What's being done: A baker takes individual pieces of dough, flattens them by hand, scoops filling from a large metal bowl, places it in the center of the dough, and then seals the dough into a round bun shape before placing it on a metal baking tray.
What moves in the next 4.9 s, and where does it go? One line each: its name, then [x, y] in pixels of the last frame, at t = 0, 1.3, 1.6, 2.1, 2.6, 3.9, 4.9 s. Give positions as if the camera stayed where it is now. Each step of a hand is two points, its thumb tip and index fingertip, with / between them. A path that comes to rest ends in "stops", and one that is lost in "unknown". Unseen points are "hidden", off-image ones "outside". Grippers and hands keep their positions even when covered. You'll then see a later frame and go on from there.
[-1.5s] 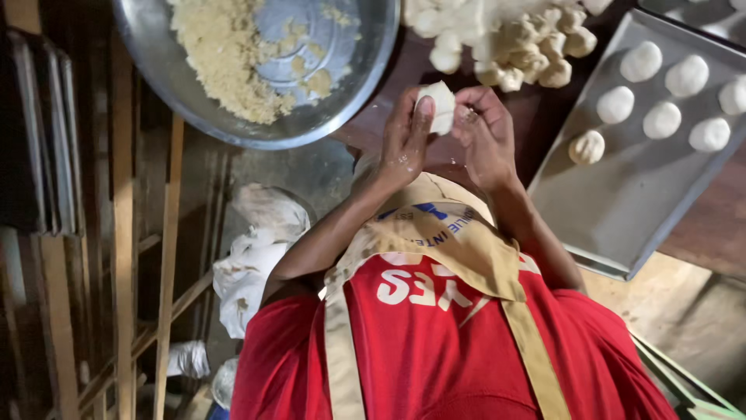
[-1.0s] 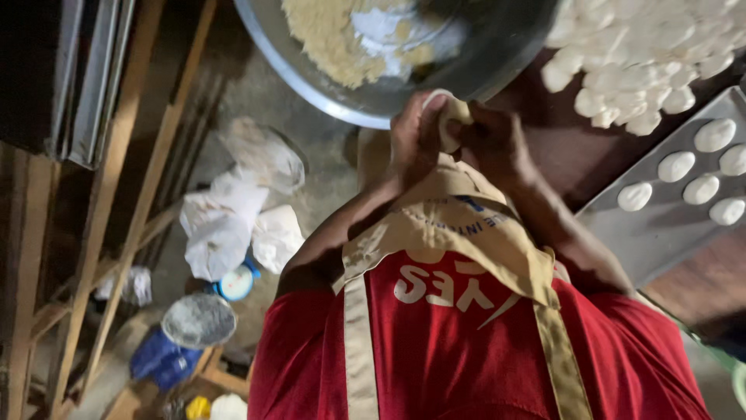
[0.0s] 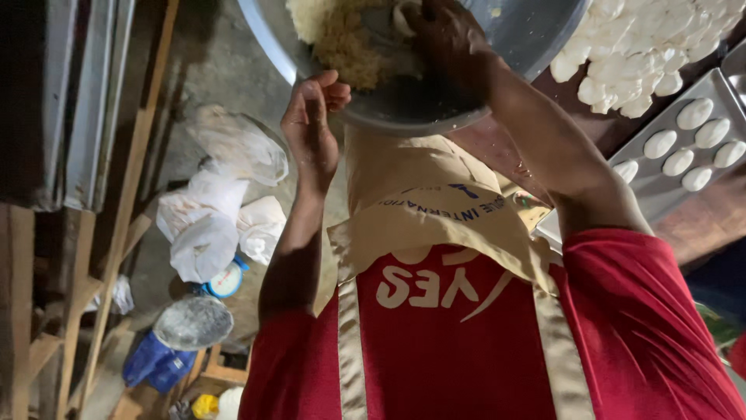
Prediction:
white dough piece: [404, 18] [534, 136] [542, 138] [568, 160] [593, 181] [545, 132] [549, 166]
left hand: [309, 87]/[332, 77] [516, 128]/[509, 109] [526, 166]/[534, 102] [514, 149]/[535, 133] [575, 197]/[593, 202] [533, 131]/[530, 129] [504, 129]/[509, 118]
right hand: [417, 40]/[405, 11] [524, 163]/[559, 104] [543, 136]/[544, 110] [524, 155]/[552, 135] [566, 187]/[580, 170] [517, 174]/[530, 128] [544, 171]/[559, 172]

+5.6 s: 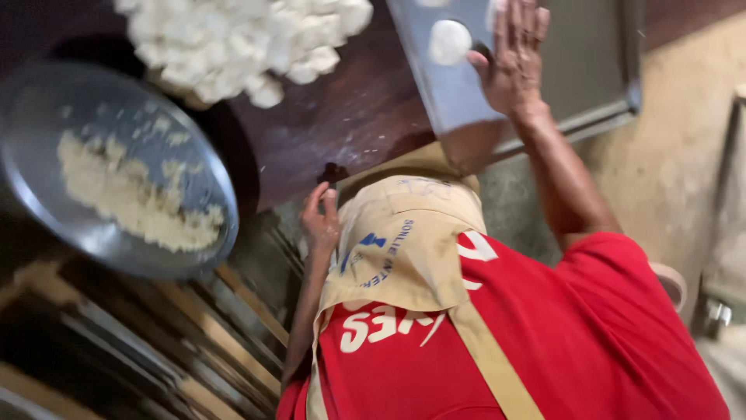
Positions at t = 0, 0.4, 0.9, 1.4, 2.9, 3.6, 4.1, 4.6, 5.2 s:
white dough piece: [499, 16] [505, 31] stops
white dough piece: hidden hidden [356, 22] [244, 166] [178, 185] [217, 200] [291, 196] [281, 209] [312, 190]
left hand: [328, 192]/[326, 183] [311, 197]/[308, 187] [246, 210]/[254, 189] [232, 178]/[232, 166] [128, 239]/[143, 205] [197, 216]/[179, 209] [308, 218]/[246, 194] [275, 229]/[258, 224] [306, 220]/[275, 199]
right hand: [468, 58]/[499, 7] outside [320, 33]/[343, 50] [214, 211]/[222, 182] [164, 191]/[176, 195] [209, 218]/[180, 199] [294, 190]/[281, 179] [277, 233]/[260, 209] [304, 208]/[295, 196]

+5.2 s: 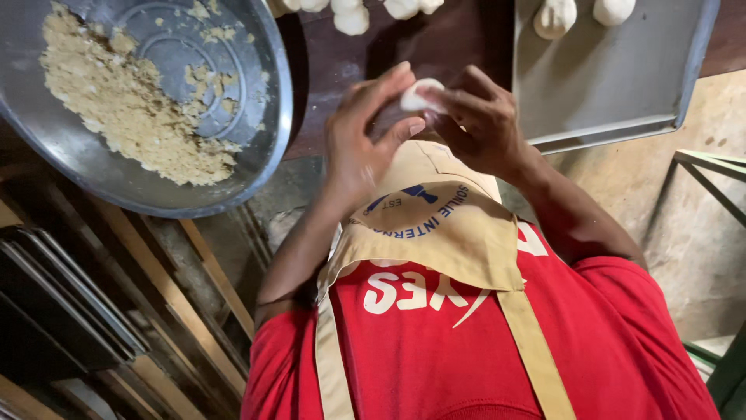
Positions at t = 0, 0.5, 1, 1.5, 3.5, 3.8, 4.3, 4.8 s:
white dough piece: [422, 96] [432, 64] [443, 58] [436, 55] outside stops
left hand: [420, 123]/[409, 80] [406, 81]/[400, 58] [433, 63]/[441, 55] [428, 93]/[428, 52] [333, 105]/[333, 97] [295, 112]/[298, 102] [298, 87]/[301, 73] [383, 63]/[392, 46]
right hand: [425, 106]/[421, 88] [437, 66]/[435, 67] [441, 85]/[439, 61] [422, 115]/[432, 61] outside outside outside [428, 17]/outside

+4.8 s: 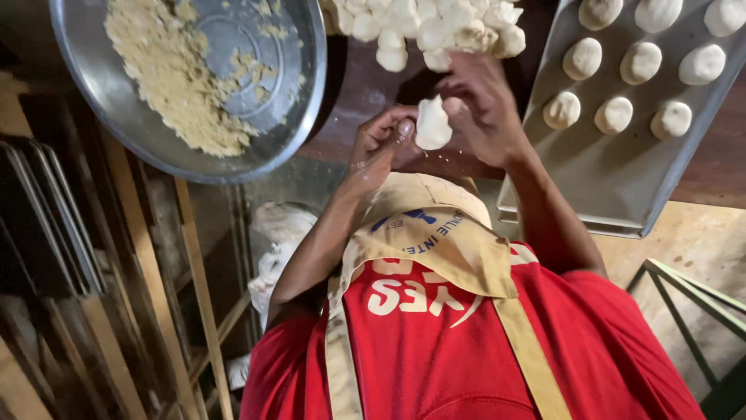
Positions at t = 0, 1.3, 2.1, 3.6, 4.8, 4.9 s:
white dough piece: [432, 123] hidden [240, 97] [426, 177] [465, 127] [469, 124]
left hand: [403, 119]/[416, 107] [157, 207]/[192, 178] [190, 121]/[216, 90] [428, 190]/[420, 165] [444, 140]/[451, 121] [451, 134]/[462, 118]
right hand: [447, 102]/[449, 65] [226, 57]/[228, 49] [254, 95]/[250, 94] [435, 182]/[429, 165] [461, 132]/[471, 132] [462, 142]/[470, 122]

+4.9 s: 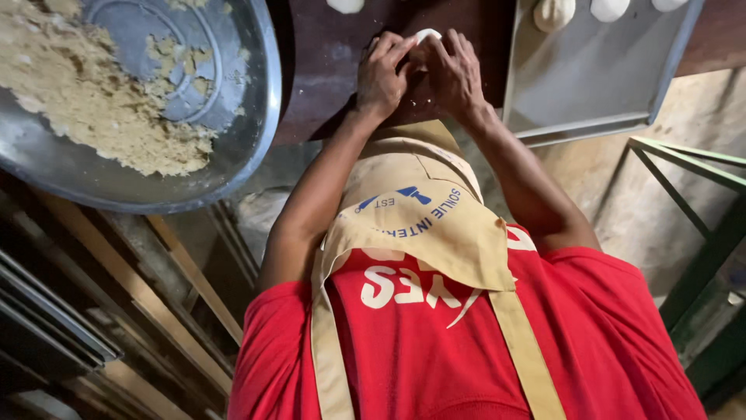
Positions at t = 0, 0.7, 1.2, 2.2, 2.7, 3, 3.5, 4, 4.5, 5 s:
white dough piece: [427, 42] [428, 39] [423, 63] [538, 49] [550, 49] stops
white dough piece: hidden hidden hidden hidden hidden hidden outside [313, 114] [123, 29] [190, 6]
left hand: [410, 60]/[417, 37] [412, 81]/[422, 45] [381, 77]/[385, 58] [376, 84]/[374, 79] outside unknown
right hand: [425, 67]/[428, 39] [409, 112]/[416, 52] [436, 76]/[437, 73] [496, 79]/[532, 38] [536, 70]/[524, 70] [477, 87]/[481, 76] [472, 30]/outside [320, 115]/[315, 112] [135, 72]/[134, 32] [193, 12]/outside

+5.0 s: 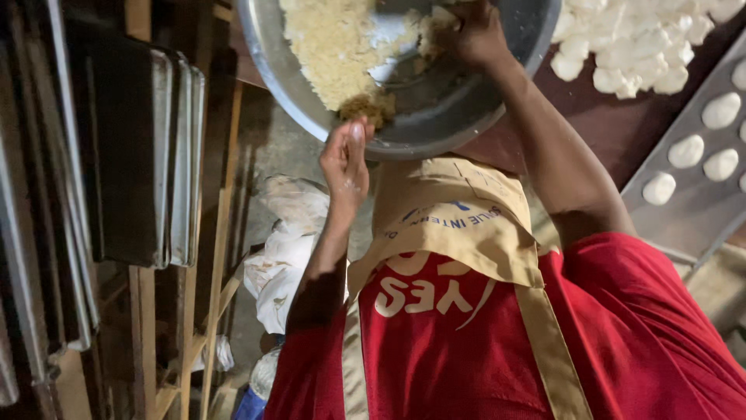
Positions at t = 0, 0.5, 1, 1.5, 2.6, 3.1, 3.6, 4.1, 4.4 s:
white dough piece: [438, 28] [445, 30] [460, 62] [498, 86] [612, 159] [602, 145] [580, 190] [605, 198] [615, 163]
left hand: [356, 133]/[364, 123] [365, 123]/[367, 116] [432, 85]/[431, 59] [485, 79]/[493, 63] [607, 145]/[607, 129] [587, 166]/[630, 110] [566, 172]/[564, 157] [602, 180]/[597, 167] [594, 165]/[601, 164]
right hand: [436, 33]/[455, 24] [439, 45]/[453, 23] [468, 65]/[459, 61] [494, 106]/[502, 84] [622, 174]/[652, 142] [604, 157]/[620, 136] [617, 206]/[617, 176] [644, 207]/[645, 188] [609, 177]/[621, 162]

